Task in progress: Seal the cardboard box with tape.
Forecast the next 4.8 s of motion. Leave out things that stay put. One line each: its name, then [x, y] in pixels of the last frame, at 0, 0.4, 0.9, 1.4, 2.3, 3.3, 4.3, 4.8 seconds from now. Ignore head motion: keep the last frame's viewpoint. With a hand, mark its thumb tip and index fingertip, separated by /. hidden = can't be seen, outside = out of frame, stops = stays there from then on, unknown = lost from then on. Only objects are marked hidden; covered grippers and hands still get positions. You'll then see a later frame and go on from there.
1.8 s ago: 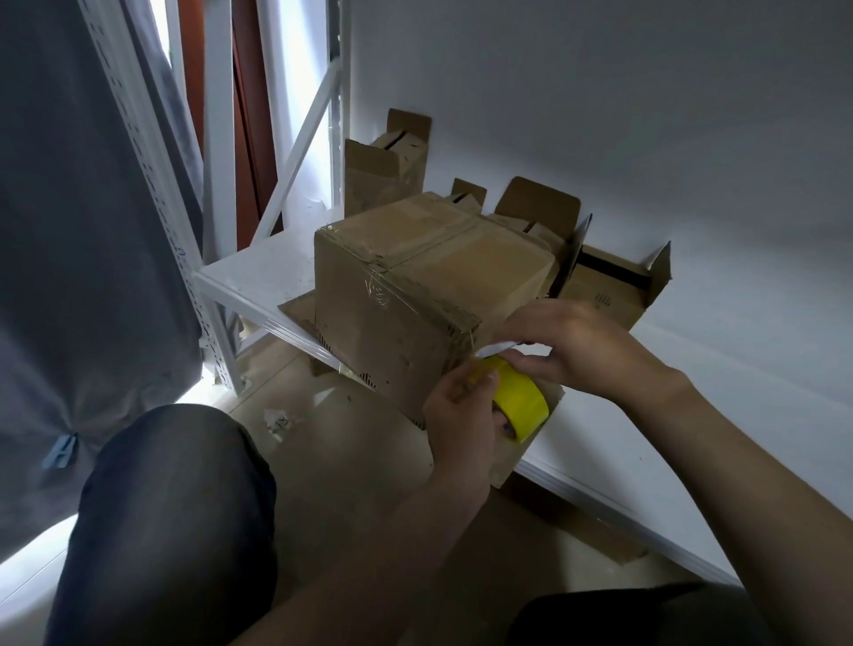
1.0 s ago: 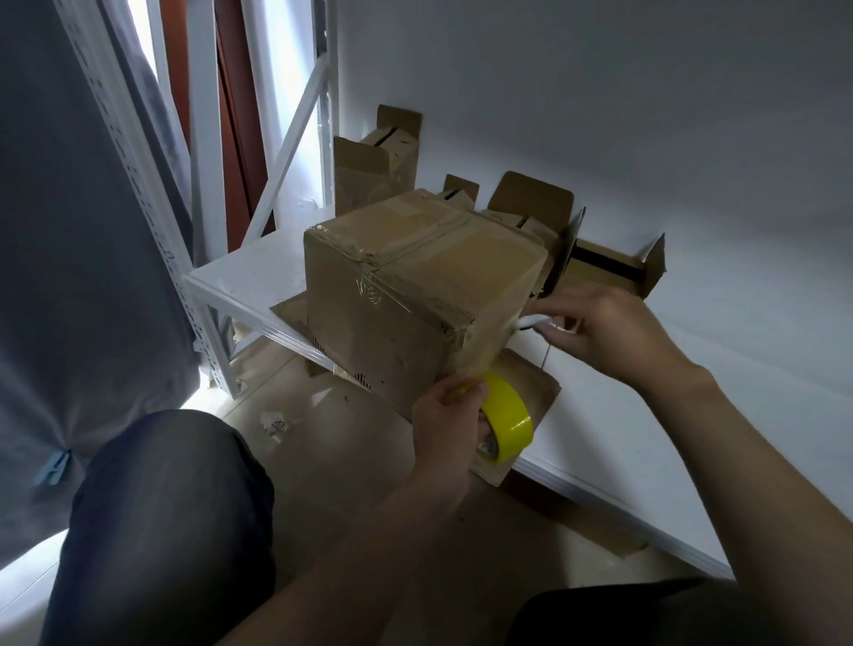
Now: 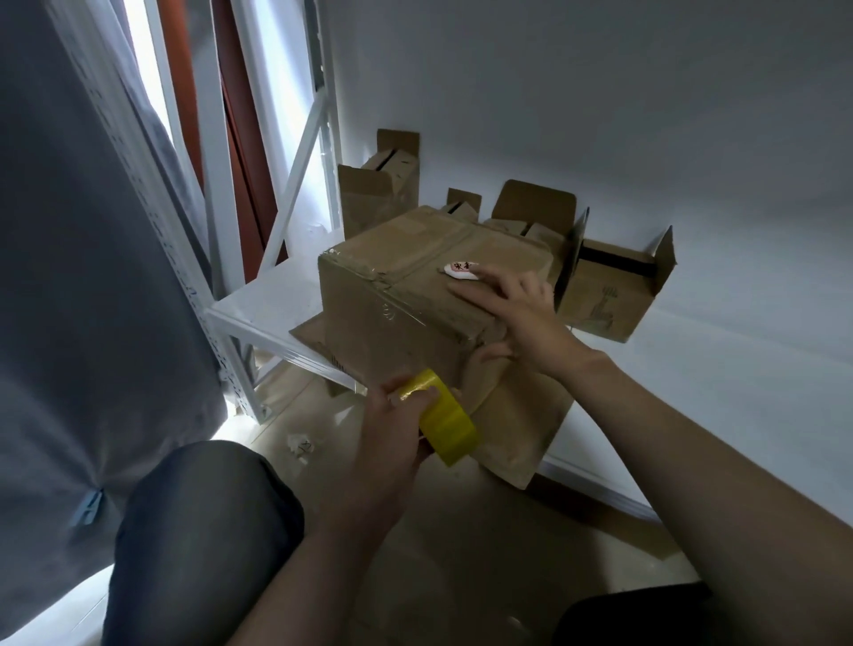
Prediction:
large cardboard box: [429, 317] [430, 315] [432, 315] [447, 343] [391, 332] [357, 335] [451, 402] [528, 340]
yellow tape roll: [437, 417] [426, 405] [423, 373] [394, 406] [286, 310] [210, 348] [279, 298] [329, 264]
small white box cutter: [461, 270] [504, 254] stops
left hand: [433, 389]/[419, 370] [429, 376]/[408, 355] [440, 358]/[393, 328] [411, 400]/[366, 372] [332, 292]/[292, 267] [277, 331]/[206, 303] [347, 298]/[280, 247] [407, 269]/[337, 219]
right hand: [466, 359]/[455, 284] [481, 344]/[476, 287] [505, 250]/[515, 225] [519, 287]/[532, 269] [429, 361]/[422, 329] [439, 288]/[452, 268] [547, 358]/[590, 305] [632, 343]/[696, 287]

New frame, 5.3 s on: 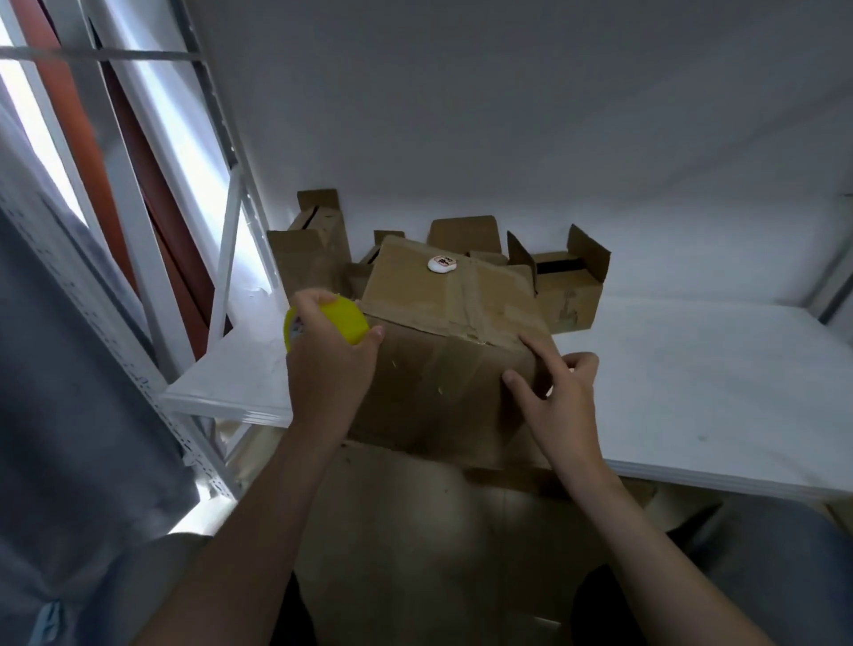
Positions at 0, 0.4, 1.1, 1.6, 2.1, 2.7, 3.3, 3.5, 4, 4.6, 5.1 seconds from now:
large cardboard box: [450, 357] [424, 358] stops
yellow tape roll: [327, 328] [308, 365] [387, 402] [432, 399] [560, 368] [577, 349] [541, 344] [540, 347] [549, 351] [538, 360] [546, 359]
left hand: [380, 326]/[332, 297] [350, 356]/[304, 343] [371, 389]/[375, 361] [394, 369]/[384, 365] [300, 341]/[303, 338] [289, 340]/[287, 337] [319, 338]/[320, 328] [320, 346]/[305, 336] [549, 358]/[512, 315] [385, 322]/[368, 301] [405, 316]/[384, 291]
right hand: [506, 370]/[524, 334] [474, 359]/[482, 327] [375, 440]/[413, 356] [421, 432]/[416, 383] [544, 401]/[534, 367] [563, 378]/[550, 350] [526, 372]/[520, 354] [524, 372]/[520, 353] [528, 370]/[524, 354] [521, 373]/[516, 353] [409, 307]/[415, 280]

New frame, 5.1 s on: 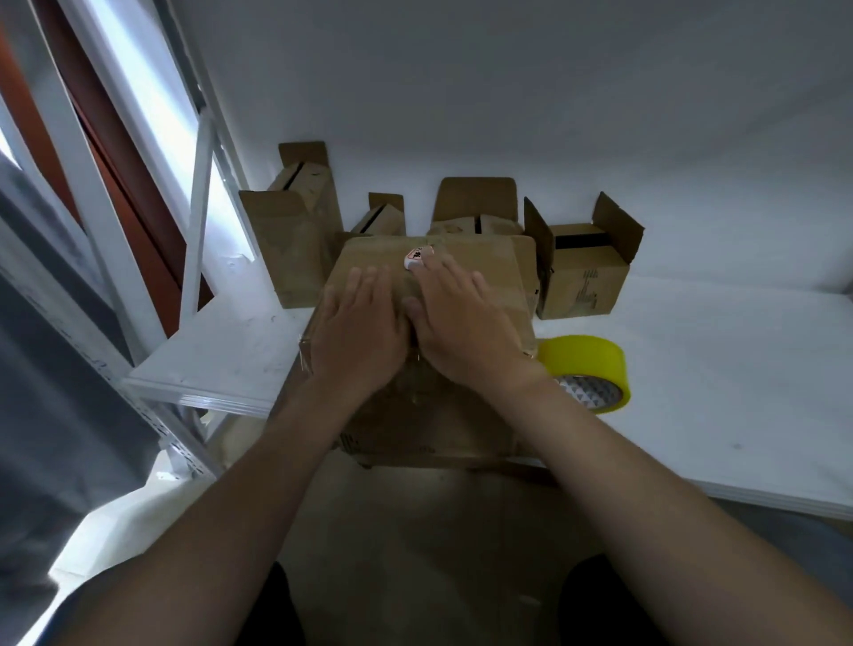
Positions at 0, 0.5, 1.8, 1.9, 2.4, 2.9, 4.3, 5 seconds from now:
large cardboard box: [420, 354] [420, 354] [390, 337] [390, 334] [384, 333] [377, 334] stops
yellow tape roll: [582, 373] [582, 373] [533, 371] [544, 366] [513, 373] [498, 380] [483, 393] [499, 400]
small white box cutter: [417, 257] [417, 257] [417, 257] [417, 257] [417, 257] [382, 244] [489, 336] [478, 343]
left hand: [405, 304]/[380, 271] [406, 345]/[370, 278] [485, 327]/[467, 300] [482, 326]/[466, 298] [470, 338]/[454, 300] [460, 345]/[448, 304] [472, 378]/[453, 398] [479, 378]/[456, 368]
right hand: [411, 295]/[418, 260] [424, 345]/[448, 277] [530, 387]/[530, 340] [532, 388]/[535, 340] [503, 359]/[493, 330] [393, 256]/[372, 245] [474, 336]/[459, 323] [467, 323]/[448, 303]

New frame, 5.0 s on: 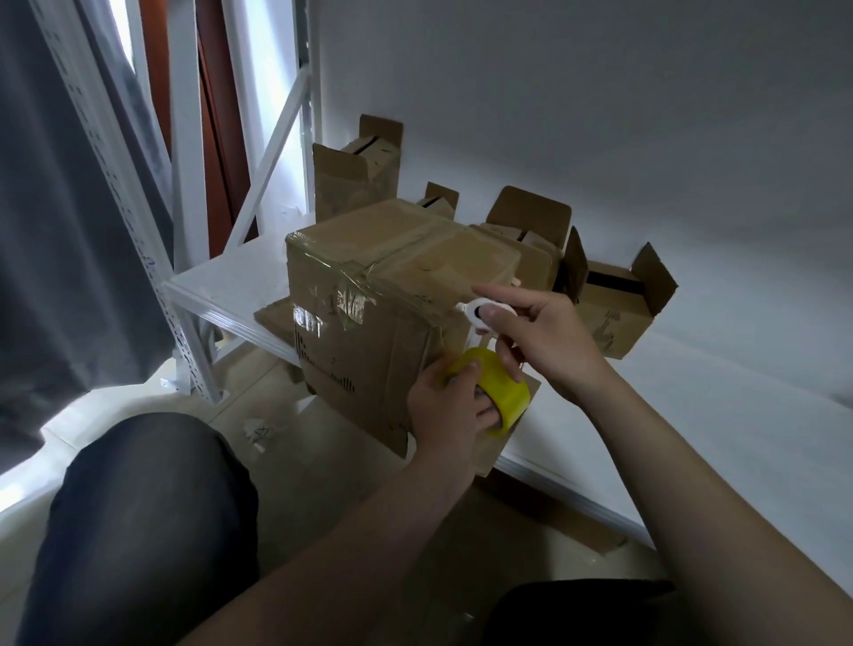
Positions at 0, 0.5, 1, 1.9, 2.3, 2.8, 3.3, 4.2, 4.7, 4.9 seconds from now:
yellow tape roll: [490, 390] [497, 395] [490, 397] [547, 427] [559, 425] [558, 408] [557, 403] [566, 405] [573, 370] [514, 307]
small white box cutter: [488, 313] [470, 338] [500, 323] hidden hidden hidden hidden hidden hidden [555, 390]
left hand: [479, 366]/[460, 354] [480, 367]/[474, 356] [485, 367]/[471, 357] [544, 398]/[550, 380] [554, 396]/[540, 351] [567, 378]/[560, 367] [557, 372]/[548, 371] [572, 375]/[548, 354] [592, 350]/[558, 331] [532, 288]/[504, 249]
right hand: [484, 309]/[472, 287] [465, 348]/[454, 336] [501, 328]/[489, 318] [561, 385]/[557, 381] [564, 385]/[564, 386] [569, 376]/[568, 377] [570, 377]/[565, 373] [580, 376]/[576, 375] [608, 352]/[609, 350] [565, 289]/[547, 290]

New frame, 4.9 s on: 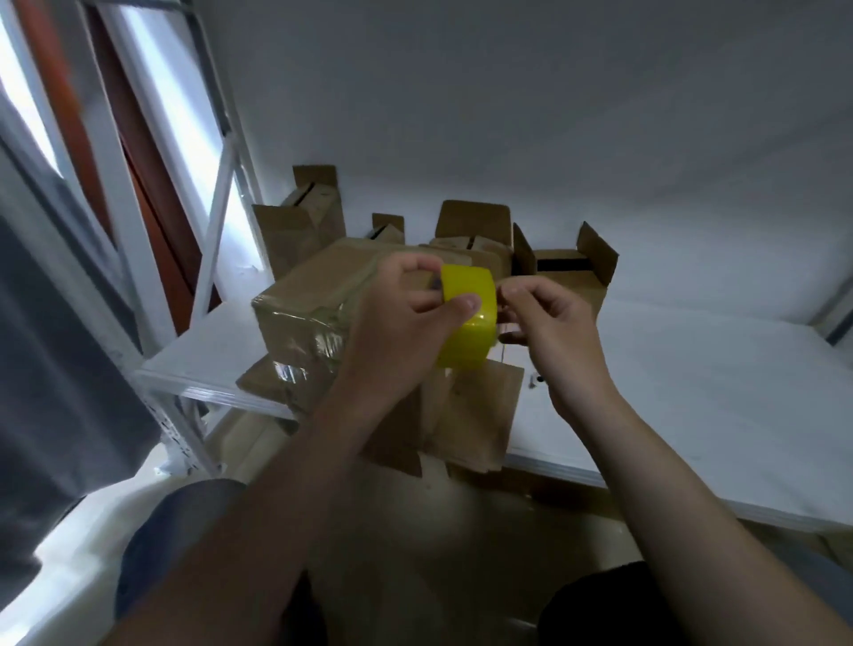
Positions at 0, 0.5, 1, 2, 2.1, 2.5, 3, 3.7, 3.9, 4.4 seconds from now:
large cardboard box: [353, 340] [375, 350] [396, 341] [385, 342] [386, 344] [373, 344] [327, 327] [457, 283] [596, 296] [783, 287]
yellow tape roll: [464, 316] [189, 300] [218, 342] [219, 346] [219, 346] [219, 346] [219, 346] [219, 346] [219, 346] hidden
left hand: [476, 295]/[443, 267] [200, 320]/[206, 301] [228, 349]/[235, 341] [301, 286]/[288, 257] [301, 285]/[286, 262] [301, 299]/[284, 280] [56, 176]/[175, 206] [288, 219]/[269, 143] [497, 276]/[448, 161] [686, 297]/[685, 240]
right hand: [509, 288]/[492, 293] [301, 322]/[303, 289] [316, 327]/[316, 303] [424, 304]/[437, 266] [429, 303]/[451, 273] [410, 286]/[430, 298] [485, 197]/[431, 247] [563, 267]/[620, 239] [729, 339]/outside outside

